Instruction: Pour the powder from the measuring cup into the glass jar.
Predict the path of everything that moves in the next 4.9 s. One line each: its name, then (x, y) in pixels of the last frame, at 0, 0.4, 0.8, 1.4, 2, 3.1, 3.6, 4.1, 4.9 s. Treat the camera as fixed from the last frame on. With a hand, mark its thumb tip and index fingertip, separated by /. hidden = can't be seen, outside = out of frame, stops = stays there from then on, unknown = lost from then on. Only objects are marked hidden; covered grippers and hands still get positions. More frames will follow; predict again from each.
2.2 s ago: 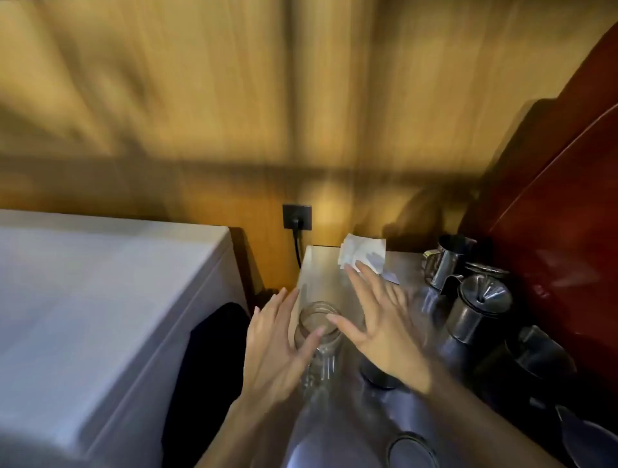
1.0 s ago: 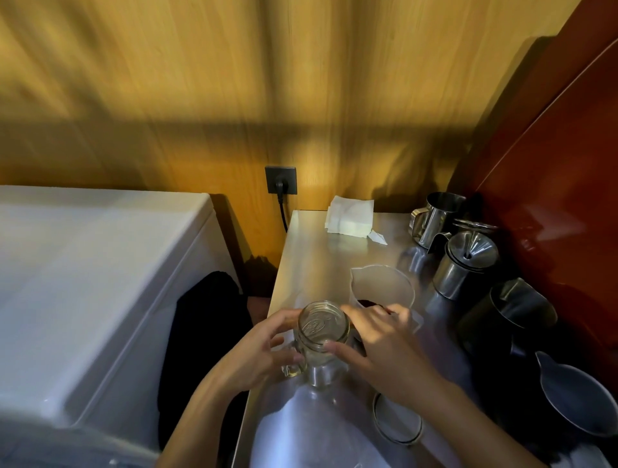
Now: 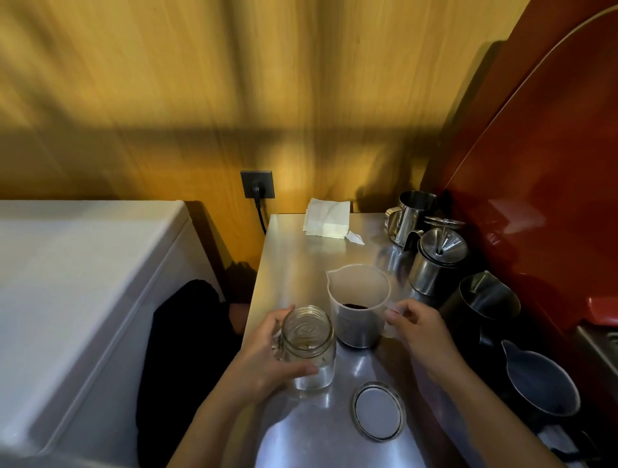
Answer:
clear plastic measuring cup: (359, 305) (360, 302) (363, 289) (326, 296) (304, 305) (287, 303) (290, 295) (294, 290) (302, 289)
left hand: (320, 373)/(302, 314) (320, 371)/(303, 318) (320, 369)/(293, 322) (326, 367)/(294, 322) (327, 365)/(294, 322) (327, 363)/(294, 321) (327, 361)/(294, 318) (330, 358)/(296, 318) (330, 354)/(294, 316)
right hand: (384, 312)/(393, 324) (392, 283)/(385, 292) (389, 244)/(398, 260) (340, 242)/(339, 247) (310, 263)/(322, 260) (283, 276)/(305, 274) (286, 274)/(307, 274) (288, 273)/(307, 274) (291, 277)/(310, 275)

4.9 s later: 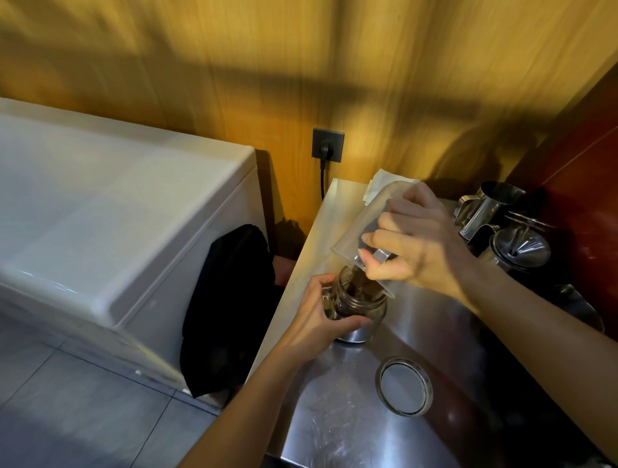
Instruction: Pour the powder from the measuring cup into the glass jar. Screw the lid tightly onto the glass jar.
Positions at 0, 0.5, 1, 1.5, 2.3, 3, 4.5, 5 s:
clear plastic measuring cup: (379, 237) (376, 237) (378, 236) (375, 234) (374, 233) (380, 236) (409, 249) (429, 295)
right hand: (357, 233)/(374, 236) (351, 235)/(369, 237) (355, 234)/(373, 237) (353, 236)/(370, 239) (354, 251)/(366, 245) (363, 266)/(369, 258) (452, 236)/(448, 235) (476, 289)/(468, 303)

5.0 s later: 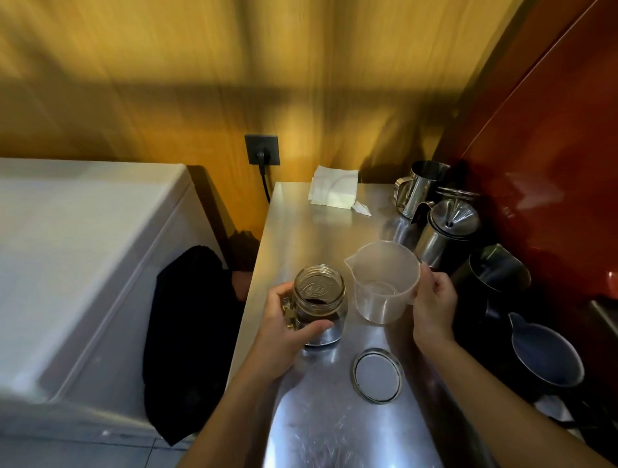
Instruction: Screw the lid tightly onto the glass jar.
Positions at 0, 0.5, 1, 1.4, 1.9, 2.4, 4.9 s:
glass jar with handle: (320, 304) (320, 305) (319, 307) (318, 309) (319, 311) (319, 311) (321, 320)
clear plastic measuring cup: (383, 281) (389, 283) (369, 311) stops
gold metal jar lid: (377, 375) (377, 375) (377, 375) (375, 376) (374, 346) (362, 286) hidden
right hand: (423, 266)/(419, 281) (434, 266)/(428, 269) (389, 335)/(402, 314) (355, 403)/(362, 342) (351, 373)/(346, 315) (342, 316)/(383, 298) unknown

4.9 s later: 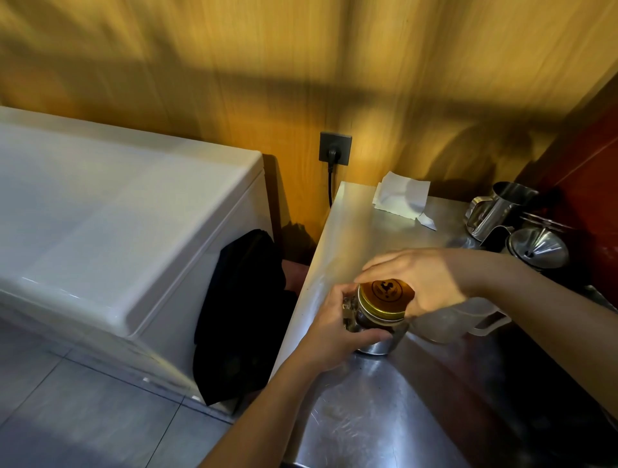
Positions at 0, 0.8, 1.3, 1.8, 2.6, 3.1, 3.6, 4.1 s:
left hand: (391, 333)/(364, 286) (390, 333)/(368, 288) (391, 332)/(366, 289) (394, 335)/(370, 290) (393, 335)/(369, 290) (389, 334)/(375, 294) (383, 344)/(372, 303) (385, 344)/(372, 303)

